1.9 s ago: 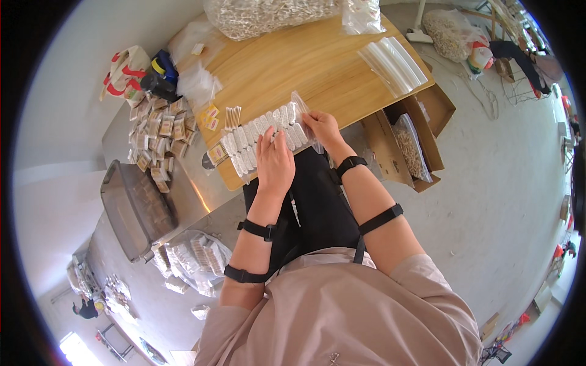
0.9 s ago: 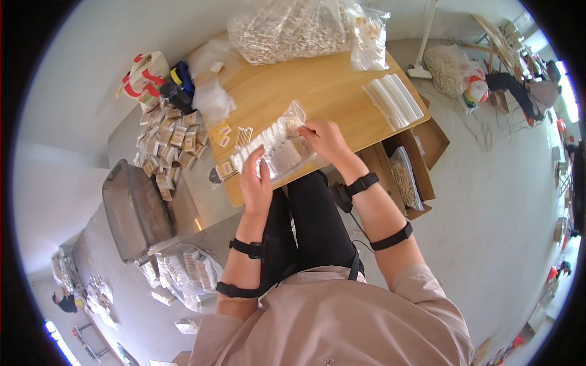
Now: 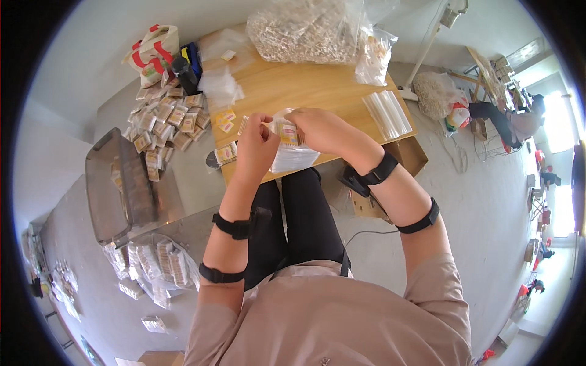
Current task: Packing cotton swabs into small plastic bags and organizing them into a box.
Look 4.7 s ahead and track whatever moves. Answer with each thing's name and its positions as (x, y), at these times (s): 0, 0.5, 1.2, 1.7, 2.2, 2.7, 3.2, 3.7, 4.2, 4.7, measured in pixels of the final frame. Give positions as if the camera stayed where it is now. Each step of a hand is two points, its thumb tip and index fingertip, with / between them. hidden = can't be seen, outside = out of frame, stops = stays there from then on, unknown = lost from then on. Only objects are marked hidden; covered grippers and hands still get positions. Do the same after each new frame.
clear zip bag filled with cotton swab packs: (291, 149) (284, 151) (302, 143) (304, 152) (302, 153) (301, 152) (297, 152) (293, 154) (287, 153) (292, 157)
small cotton swab pack with yellow label: (289, 134) (280, 142) (312, 99) (300, 109) (304, 107) (314, 107) (313, 108) (280, 139) hidden hidden
small cotton swab pack with yellow label: hidden hidden (288, 144) hidden hidden hidden (287, 126) (229, 126) (230, 128) (281, 119)
left hand: (272, 135)/(268, 122) (263, 149)/(261, 130) (270, 144)/(276, 139) (285, 144)/(284, 140) (281, 152)/(282, 133) (282, 158)/(284, 132) (278, 135)/(281, 116) (227, 128)/(213, 118) (228, 128)/(217, 116) (275, 115)/(274, 104)
right hand: (296, 135)/(290, 124) (290, 153)/(279, 131) (320, 111)/(319, 98) (311, 112)/(314, 103) (313, 109)/(316, 104) (320, 110)/(323, 108) (321, 106)/(323, 106) (283, 132)/(275, 126) (287, 142)/(290, 139) (304, 150)/(298, 144)

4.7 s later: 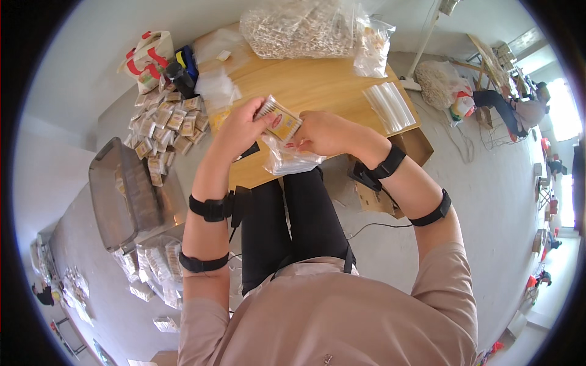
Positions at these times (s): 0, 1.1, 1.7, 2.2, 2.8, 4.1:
small cotton swab pack with yellow label: (278, 120) (288, 144) (284, 143) (285, 139) (295, 136) (294, 136)
left hand: (272, 115)/(271, 104) (272, 127)/(268, 130) (276, 147)/(270, 131) (278, 140)/(266, 118) (292, 144)/(284, 121) (280, 157)/(281, 144)
right hand: (305, 149)/(298, 143) (291, 163)/(292, 131) (288, 162)/(289, 143) (298, 149)/(294, 141) (312, 151)/(302, 139) (316, 145)/(311, 137)

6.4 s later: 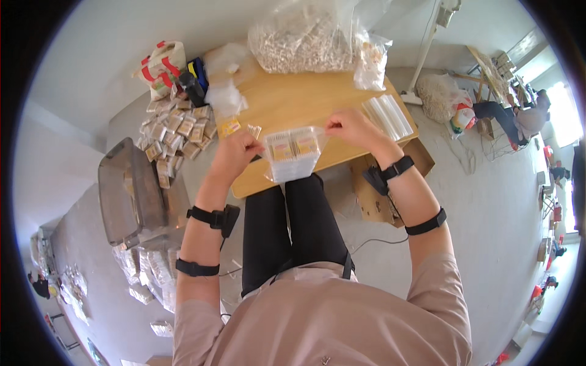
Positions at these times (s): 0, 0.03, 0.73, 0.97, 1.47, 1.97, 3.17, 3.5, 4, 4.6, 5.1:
clear zip bag filled with cotton swab packs: (293, 154) (294, 155) (289, 159) (292, 158) (293, 159) (292, 160) (294, 165) (294, 167) (294, 164) (295, 161) (298, 166)
left hand: (258, 149)/(254, 148) (257, 151)/(254, 149) (259, 152)/(254, 153) (265, 150)/(260, 149) (268, 149)/(265, 148) (269, 150)/(265, 148) (285, 146)/(282, 145) (287, 147)/(285, 146) (288, 149)/(285, 149) (284, 149)/(280, 147) (305, 147)/(301, 146)
right hand: (327, 134)/(328, 132) (327, 133)/(328, 132) (322, 141)/(323, 138) (316, 141)/(318, 137) (314, 143)/(317, 138) (313, 142)/(315, 139) (301, 144)/(303, 141) (298, 146)/(300, 142) (310, 145)/(313, 143) (330, 143)/(335, 141) (318, 144)/(321, 142)

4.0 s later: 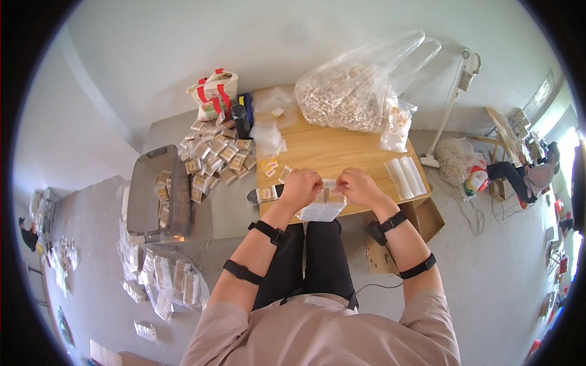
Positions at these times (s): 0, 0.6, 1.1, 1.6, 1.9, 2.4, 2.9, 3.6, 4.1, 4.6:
clear zip bag filled with cotton swab packs: (322, 201) (324, 199) (326, 203) (323, 200) (323, 200) (319, 200) (317, 187) (318, 193) stops
left hand: (319, 188)/(317, 187) (317, 187)/(314, 185) (335, 188)/(331, 187) (301, 190)/(298, 188) (291, 190)/(287, 188) (291, 187)/(286, 185) (288, 197)/(296, 202) (289, 196)/(286, 193) (314, 202)/(305, 183) (315, 200)/(304, 184)
right hand: (339, 188)/(342, 186) (356, 188)/(360, 188) (346, 187)/(348, 186) (352, 188)/(354, 187) (352, 188)/(354, 186) (332, 187)/(337, 186) (335, 182)/(339, 180) (350, 192)/(348, 195) (324, 201)/(328, 182) (322, 198)/(328, 181)

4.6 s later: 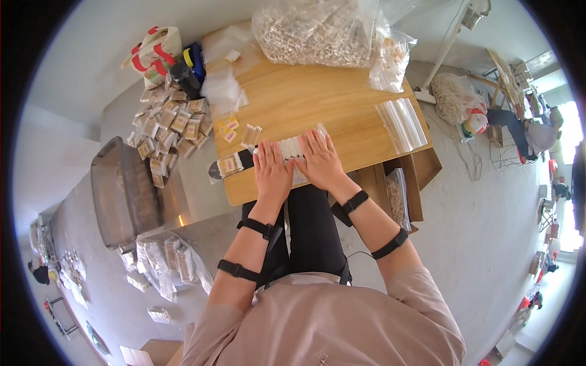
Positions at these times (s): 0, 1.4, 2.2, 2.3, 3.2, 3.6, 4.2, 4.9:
clear zip bag filled with cotton swab packs: (292, 155) (301, 154) (298, 159) (300, 158) (308, 159) (304, 162) (300, 170) (294, 180)
left hand: (290, 162)/(273, 144) (303, 150)/(291, 132) (262, 154)/(260, 147) (260, 153)/(264, 148) (271, 153)/(281, 153) (262, 157)/(276, 158) (258, 164)/(265, 168) (253, 167)/(261, 166)
right hand: (297, 161)/(303, 138) (308, 152)/(310, 129) (331, 140)/(335, 132) (329, 141)/(332, 133) (333, 144)/(329, 141) (329, 144)/(327, 139) (331, 143)/(323, 144) (320, 149)/(313, 152)

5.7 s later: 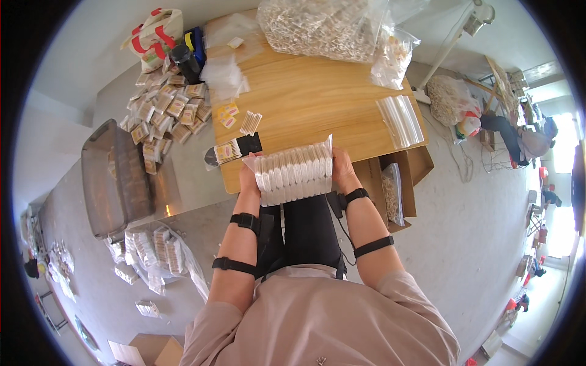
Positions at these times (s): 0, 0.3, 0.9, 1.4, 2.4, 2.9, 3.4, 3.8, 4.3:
clear zip bag filled with cotton swab packs: (293, 173) (291, 178) (278, 188) (283, 164) (281, 160) (281, 160) (277, 162) (280, 159) (278, 166)
left hand: (248, 152)/(260, 156) (248, 154)/(259, 159) (233, 168)/(242, 168) (245, 139)/(237, 143) (297, 157)/(290, 135) (281, 158)/(268, 138) (259, 154)/(247, 138) (273, 161)/(262, 141) (260, 158)/(250, 140)
right hand: (322, 148)/(315, 146) (315, 156)/(309, 154) (311, 167)/(311, 163) (313, 139)/(313, 142) (314, 138)/(318, 138) (286, 165)/(290, 140) (275, 165)/(276, 139) (284, 160)/(289, 135) (293, 154)/(297, 129)

